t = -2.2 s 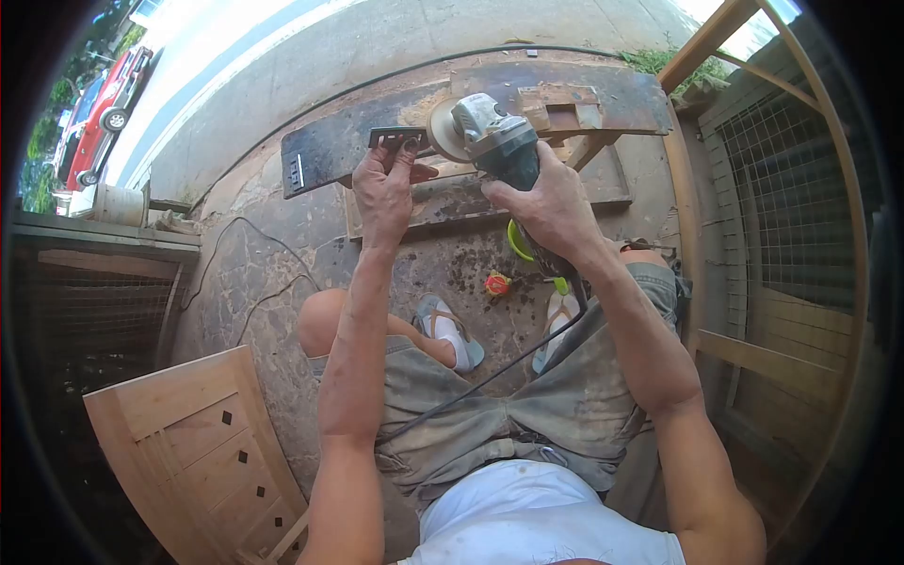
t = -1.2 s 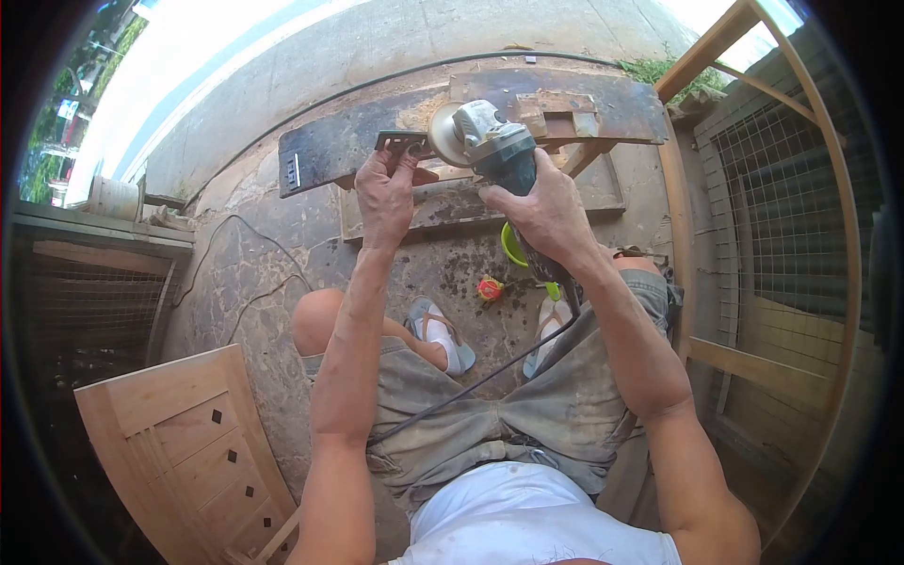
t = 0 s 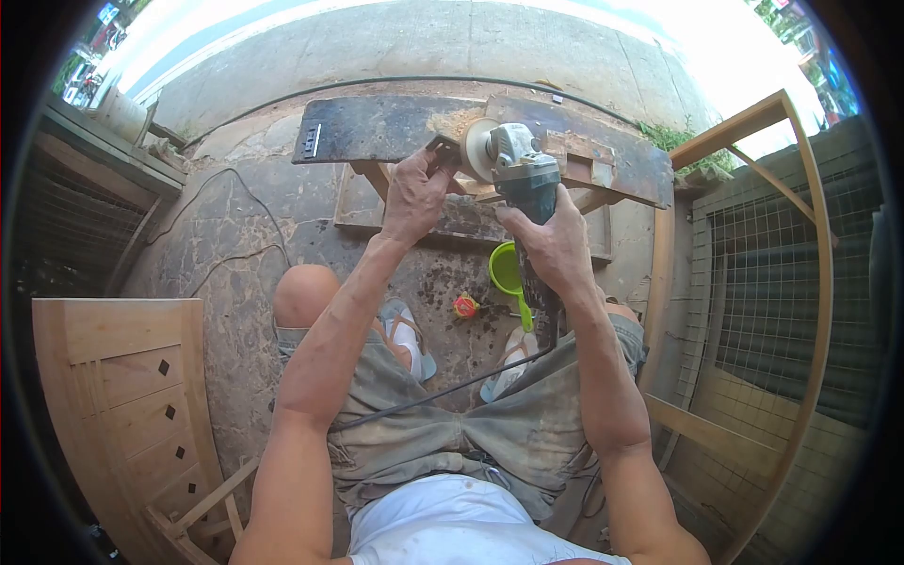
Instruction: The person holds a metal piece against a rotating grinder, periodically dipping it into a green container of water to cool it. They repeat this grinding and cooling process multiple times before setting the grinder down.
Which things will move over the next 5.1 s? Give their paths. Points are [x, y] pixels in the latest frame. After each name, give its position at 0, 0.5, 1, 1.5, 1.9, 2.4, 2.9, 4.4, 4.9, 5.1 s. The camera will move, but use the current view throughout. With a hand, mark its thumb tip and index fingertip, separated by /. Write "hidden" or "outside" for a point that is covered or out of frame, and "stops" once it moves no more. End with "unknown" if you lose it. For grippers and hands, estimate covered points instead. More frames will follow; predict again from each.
left hand: [457, 161]/[461, 154] [463, 160]/[468, 154] [466, 163]/[472, 155] [469, 165]/[476, 150] [468, 165]/[476, 155] [461, 160]/[463, 153] [441, 147]/[444, 145] [459, 159]/[462, 153] [460, 162]/[464, 155] [464, 165]/[469, 157]
right hand: [507, 213]/[533, 197] [503, 213]/[528, 197] [505, 215]/[527, 197] [503, 213]/[524, 195] [506, 213]/[529, 192] [513, 216]/[538, 198] [526, 211]/[550, 195] [515, 214]/[539, 197] [508, 213]/[532, 200] [507, 213]/[531, 196]

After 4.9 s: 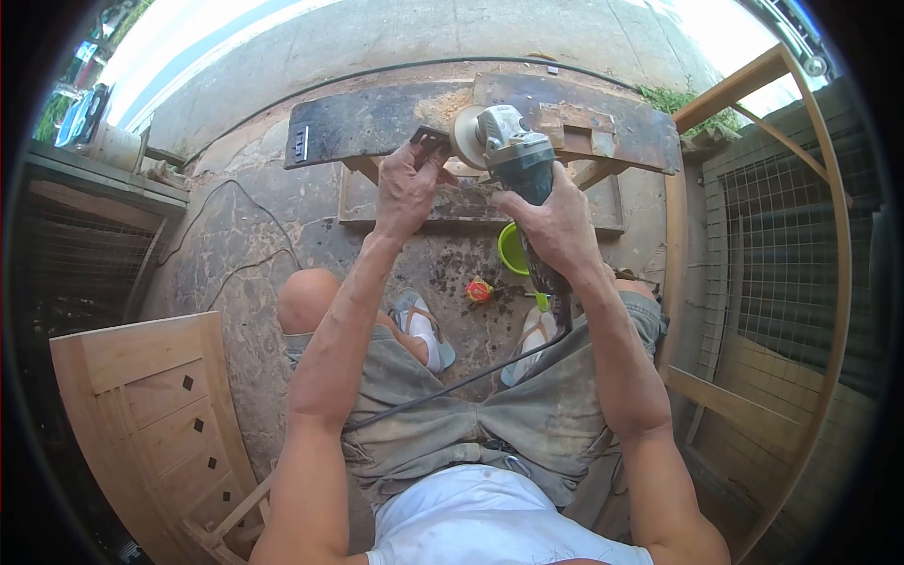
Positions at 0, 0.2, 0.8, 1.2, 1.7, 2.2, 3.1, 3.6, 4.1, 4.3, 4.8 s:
teal and silver angle grinder: [528, 177] [526, 176] [524, 175] [523, 177] [528, 179] [633, 177] [639, 167] [584, 164] [528, 172] stops
small dark slotted metal plate: [431, 140] [432, 142] [436, 147] [438, 150] [430, 142] [504, 216] [531, 249] [395, 131] [383, 127] [395, 124] [410, 124]
left hand: [447, 148]/[451, 141] [451, 151]/[457, 142] [460, 155]/[465, 143] [462, 158]/[465, 151] [443, 149]/[451, 148] [507, 225]/[501, 228] [525, 253]/[524, 251] [397, 137]/[406, 129] [393, 134]/[398, 124] [406, 129]/[410, 121] [424, 130]/[428, 122]
right hand: [501, 197]/[527, 180] [499, 197]/[525, 176] [502, 198]/[523, 172] [501, 199]/[526, 173] [507, 198]/[542, 174] [617, 164]/[619, 163] [623, 160]/[626, 159] [558, 172]/[569, 158] [498, 192]/[522, 172] stops

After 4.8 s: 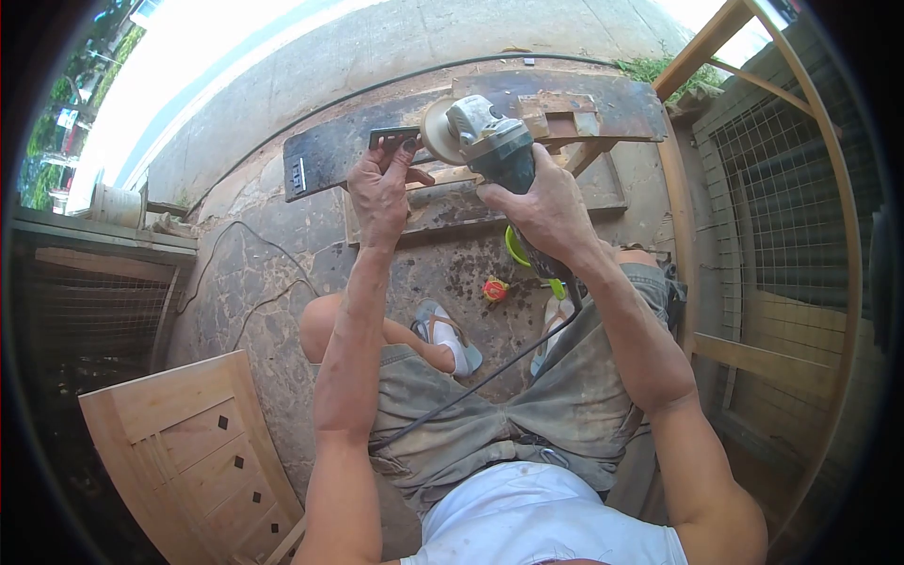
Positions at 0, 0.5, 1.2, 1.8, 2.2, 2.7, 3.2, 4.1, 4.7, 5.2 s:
small dark slotted metal plate: [395, 138] [399, 141] [402, 140] [406, 142] [408, 147] [409, 151] [401, 141] [398, 138] [404, 140] [408, 142]
left hand: [410, 141]/[412, 133] [415, 143]/[417, 134] [421, 144]/[423, 137] [424, 146]/[435, 139] [429, 145]/[439, 135] [431, 148]/[442, 136] [415, 145]/[418, 138] [412, 142]/[413, 134] [419, 144]/[421, 136] [425, 145]/[428, 137]

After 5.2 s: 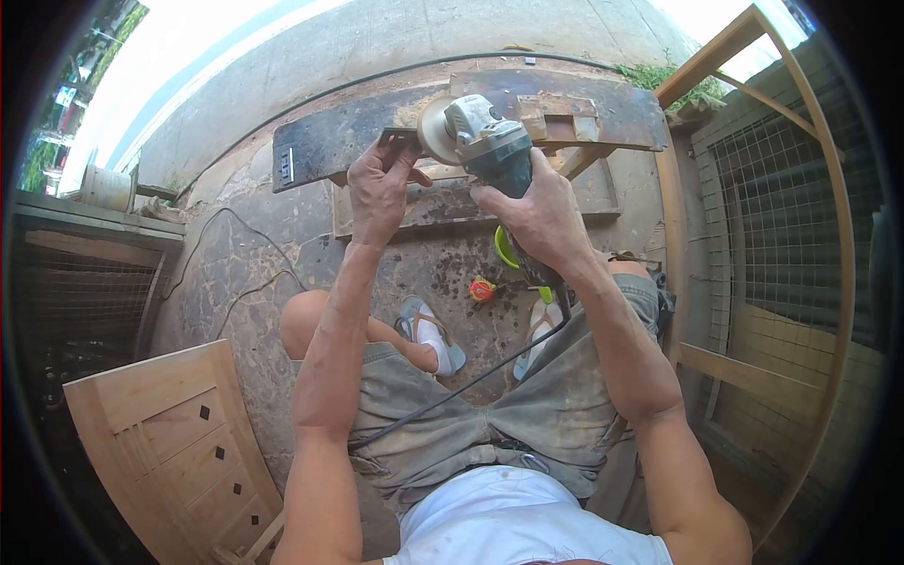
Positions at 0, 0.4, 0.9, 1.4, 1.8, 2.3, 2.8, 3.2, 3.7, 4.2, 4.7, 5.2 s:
teal and silver angle grinder: [506, 168] [507, 168] [500, 169] [501, 170] [504, 170] [510, 166] [555, 150] [555, 149] [602, 159] [615, 145] [608, 139] [555, 144]
small dark slotted metal plate: [400, 138] [401, 139] [402, 143] [406, 144] [407, 142] [408, 141] [365, 130] [370, 132] [506, 222] [512, 228] [519, 234] [341, 148]
left hand: [418, 142]/[421, 134] [419, 143]/[422, 135] [426, 146]/[432, 134] [428, 148]/[433, 138] [429, 147]/[434, 137] [422, 148]/[429, 137] [369, 137]/[374, 117] [373, 138]/[378, 120] [505, 235]/[497, 236] [528, 248]/[524, 252] [508, 249]/[508, 249] [342, 157]/[348, 145]
right hand: [485, 193]/[511, 166] [484, 193]/[508, 166] [476, 194]/[499, 167] [478, 194]/[500, 167] [480, 193]/[502, 168] [491, 188]/[515, 164] [531, 167]/[551, 154] [532, 167]/[551, 151] [578, 155]/[588, 145] [595, 146]/[606, 146] [587, 138]/[594, 136] [529, 152]/[543, 137]

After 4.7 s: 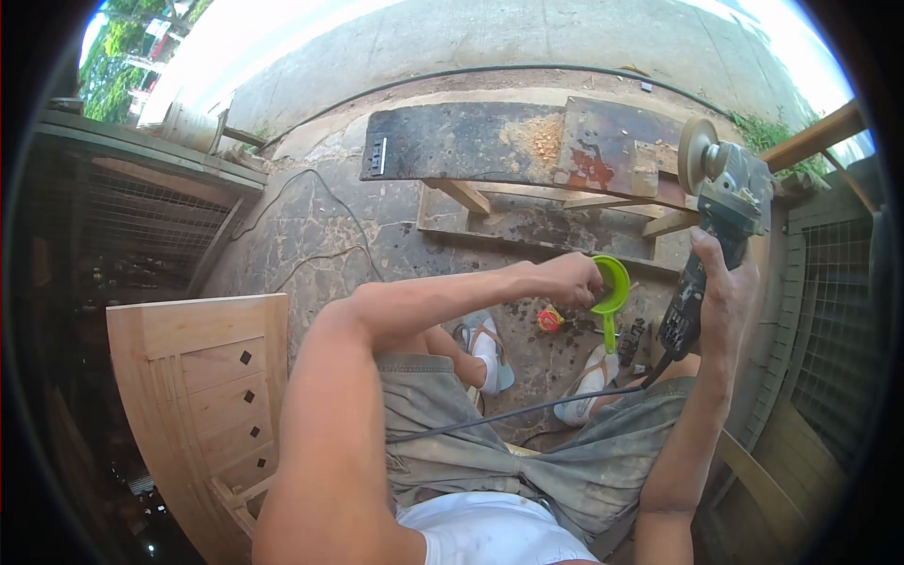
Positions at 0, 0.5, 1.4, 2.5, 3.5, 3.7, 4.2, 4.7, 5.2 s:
teal and silver angle grinder: [720, 234] [669, 234] [626, 235] [601, 236] stops
small dark slotted metal plate: [602, 288] [437, 168] [472, 163] [492, 168] stops
left hand: [586, 301]/[586, 300] [437, 179]/[445, 166] [485, 170]/[494, 158] [510, 178]/[516, 164] [510, 180]/[517, 168] [506, 180]/[515, 169] [506, 174]/[509, 163] [506, 176]/[512, 164] [513, 181]/[518, 169]
right hand: [701, 231]/[707, 223] [640, 241]/[658, 218] [593, 255]/[626, 230] [576, 265]/[611, 235] [570, 269]/[608, 237] [576, 267]/[614, 238] stops

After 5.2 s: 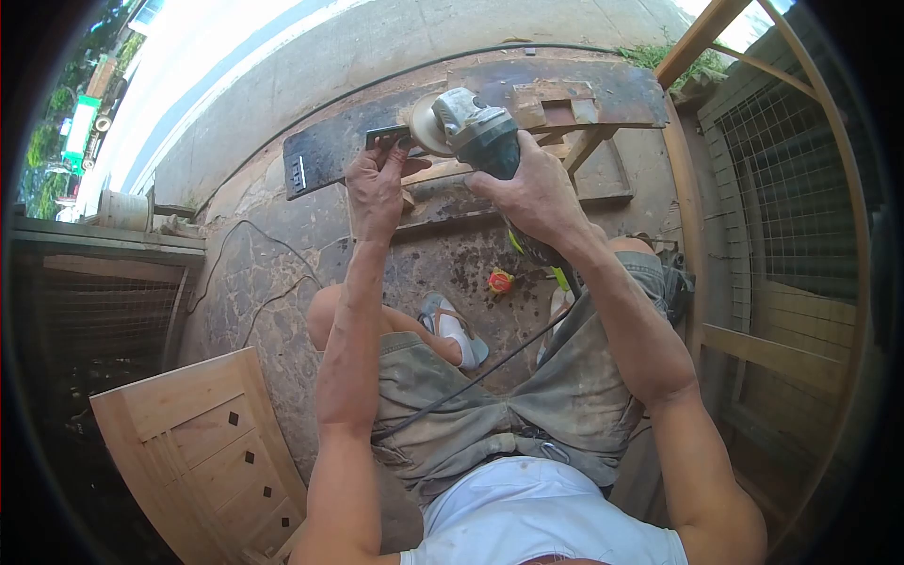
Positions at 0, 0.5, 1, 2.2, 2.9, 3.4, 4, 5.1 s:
left hand: [405, 141]/[408, 133] [410, 140]/[418, 135] [424, 147]/[428, 139] [422, 150]/[429, 141] [392, 138]/[397, 131] [401, 139]/[406, 130] [410, 140]/[413, 132] [413, 142]/[422, 134]

